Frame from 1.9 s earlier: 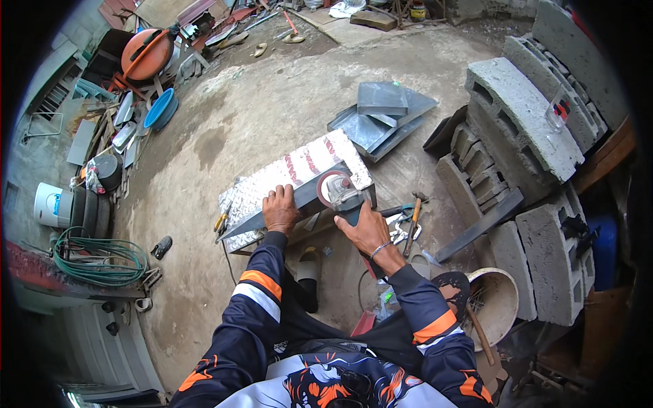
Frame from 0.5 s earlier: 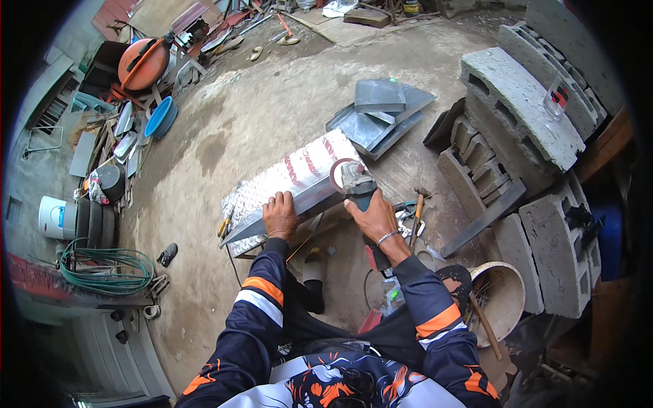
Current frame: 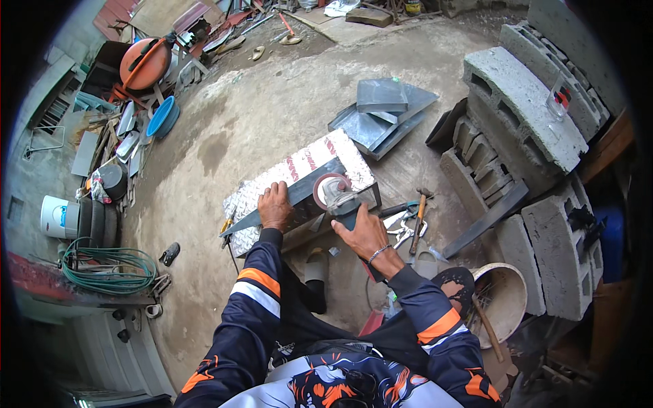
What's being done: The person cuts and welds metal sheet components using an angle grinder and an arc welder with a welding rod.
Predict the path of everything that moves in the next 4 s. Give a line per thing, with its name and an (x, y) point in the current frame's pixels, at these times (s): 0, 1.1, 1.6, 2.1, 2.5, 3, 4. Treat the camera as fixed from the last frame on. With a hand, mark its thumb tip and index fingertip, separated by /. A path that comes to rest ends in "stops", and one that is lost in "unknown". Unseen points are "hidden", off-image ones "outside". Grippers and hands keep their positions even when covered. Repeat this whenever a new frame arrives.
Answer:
corded angle grinder: (349, 215) (360, 204) (342, 213) (352, 202) (375, 208) (367, 210) (363, 209)
left hand: (284, 194)/(283, 189) (285, 195)/(283, 188) (284, 194)/(282, 189) (286, 195)/(284, 188) (277, 190)/(275, 185) (275, 192)/(274, 181) (275, 189)/(274, 179)
right hand: (337, 222)/(362, 212) (344, 207)/(368, 201) (330, 220)/(356, 208) (337, 205)/(363, 192) (359, 199)/(378, 202) (353, 200)/(370, 209) (352, 196)/(361, 212)

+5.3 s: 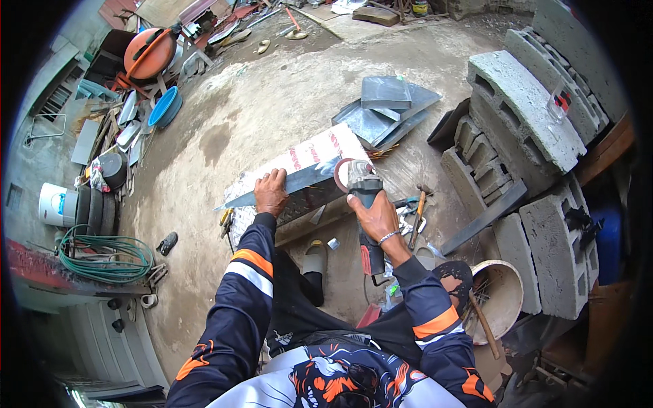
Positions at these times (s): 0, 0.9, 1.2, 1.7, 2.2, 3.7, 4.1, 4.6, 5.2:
corded angle grinder: (366, 202) (363, 207) (361, 202) (362, 200) (379, 204) (351, 196) (354, 193) (353, 188) (351, 196)
tapered folded sheet metal piece: (289, 185) (288, 185) (290, 189) (291, 189) (285, 181) (288, 171) stops
left hand: (282, 183)/(282, 176) (282, 183)/(283, 174) (286, 185)/(286, 176) (288, 187)/(288, 178) (276, 177)/(280, 168) (275, 168)/(280, 155) stops
right hand: (353, 198)/(375, 200) (350, 209)/(377, 202) (347, 205)/(375, 197) (347, 203)/(376, 195) (367, 194)/(381, 206) (344, 179)/(349, 199) (346, 176)/(349, 198) (344, 173)/(350, 193) (343, 180)/(348, 200)

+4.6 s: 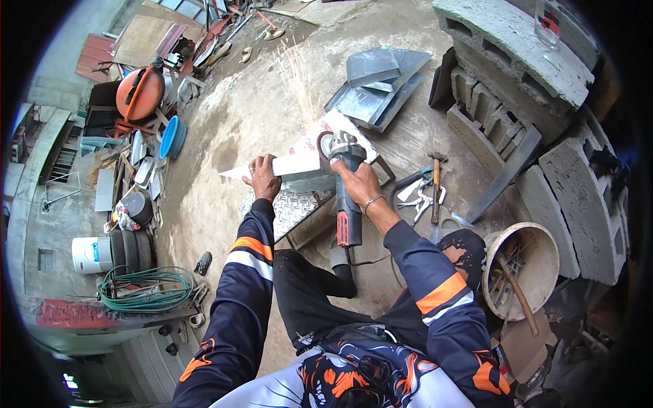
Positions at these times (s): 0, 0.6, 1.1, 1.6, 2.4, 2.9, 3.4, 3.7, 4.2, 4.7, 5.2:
corded angle grinder: (348, 177) (348, 185) (345, 184) (350, 190) (351, 182) (347, 176) (347, 173) (356, 171) (358, 187) (371, 188) (373, 213)
tapered folded sheet metal piece: (288, 171) (287, 172) (287, 171) (288, 172) (288, 172) (288, 172) (288, 171) (288, 174) (287, 181) (290, 181) (291, 190)
right hand: (333, 164)/(347, 183) (334, 172)/(347, 190) (329, 179)/(351, 182) (334, 185)/(355, 182) (333, 173)/(355, 183) (331, 169)/(354, 174) (330, 166)/(355, 167) (337, 165)/(362, 166) (341, 181)/(366, 181) (350, 184)/(375, 176) (355, 212)/(379, 197)

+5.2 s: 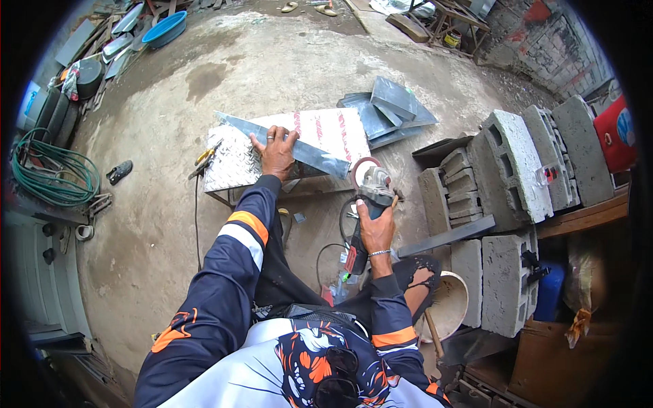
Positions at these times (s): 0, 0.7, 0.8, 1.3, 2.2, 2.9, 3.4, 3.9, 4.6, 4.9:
corded angle grinder: (369, 211) (361, 219) (362, 217) (361, 217) (363, 215) (364, 215) (356, 231) (359, 210) (357, 218) (350, 208)
right hand: (360, 203)/(377, 201) (348, 214)/(369, 212) (348, 211)/(370, 209) (347, 213)/(370, 207) (353, 206)/(367, 206) (352, 205)/(368, 204) (343, 227)/(364, 225) (344, 205)/(367, 204) (355, 203)/(348, 215) (349, 193)/(343, 206)

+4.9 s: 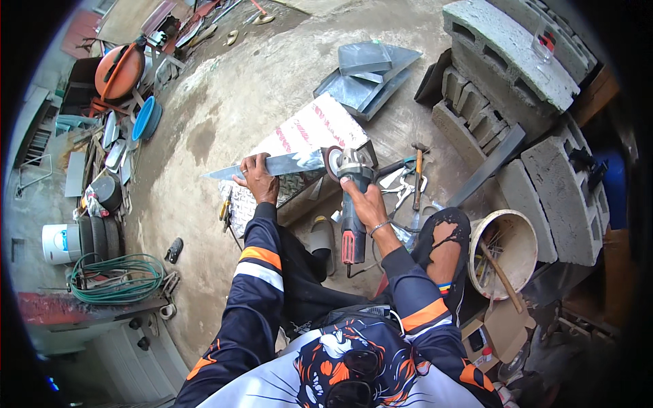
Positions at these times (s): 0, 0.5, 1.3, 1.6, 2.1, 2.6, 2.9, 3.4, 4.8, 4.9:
corded angle grinder: (355, 195) (365, 180) (365, 178) (366, 184) (367, 187) (362, 190) (379, 197) (369, 223) (348, 232) (348, 228)
left hand: (271, 168)/(269, 156) (268, 168)/(266, 157) (267, 167)/(265, 156) (266, 167)/(265, 155) (268, 164)/(266, 154) (268, 169)/(266, 155) (266, 171)/(267, 157) (270, 175)/(268, 157) (277, 184)/(276, 161) (273, 170)/(273, 151)
right hand: (344, 182)/(349, 195) (338, 171)/(350, 188) (336, 175)/(351, 178) (337, 182)/(351, 185) (340, 185)/(354, 187) (341, 182)/(356, 188) (365, 182)/(367, 193) (371, 215)/(372, 220) (359, 229)/(360, 236) (357, 232)/(357, 239)

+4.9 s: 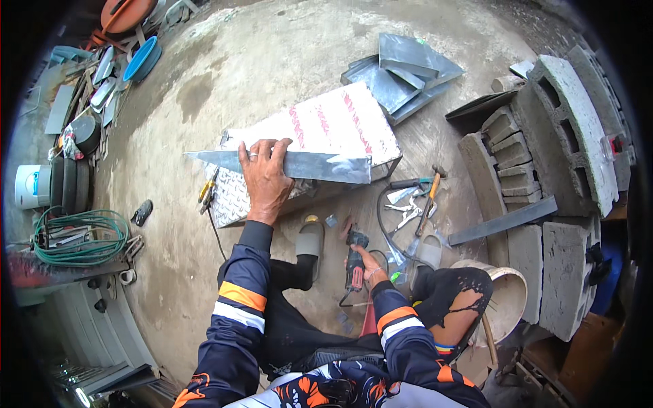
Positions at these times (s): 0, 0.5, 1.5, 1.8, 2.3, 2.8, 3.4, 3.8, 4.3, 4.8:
corded angle grinder: (355, 255) (354, 247) (358, 234) (358, 238) (351, 249) stops
tapered folded sheet metal piece: (290, 165) (291, 169) (291, 167) (296, 165) (324, 143) (306, 154) (305, 176) (317, 183) (316, 171) (281, 161)
left hand: (282, 165)/(289, 142) (285, 169)/(287, 151) (282, 172)/(284, 149) (283, 167)/(286, 145) (281, 151)/(289, 135) (273, 146)/(267, 134) (280, 160)/(274, 149) (286, 169)/(285, 153) (291, 161)/(291, 146) (261, 159)/(269, 144)
right hand: (351, 245)/(348, 251) (353, 242)/(348, 249) (356, 242)/(347, 248) (350, 252)/(351, 257) (389, 240)/(391, 244) (391, 185)/(373, 144) (396, 216)/(374, 182) (400, 224)/(390, 194) (405, 220)/(411, 178) (393, 234)/(403, 209)

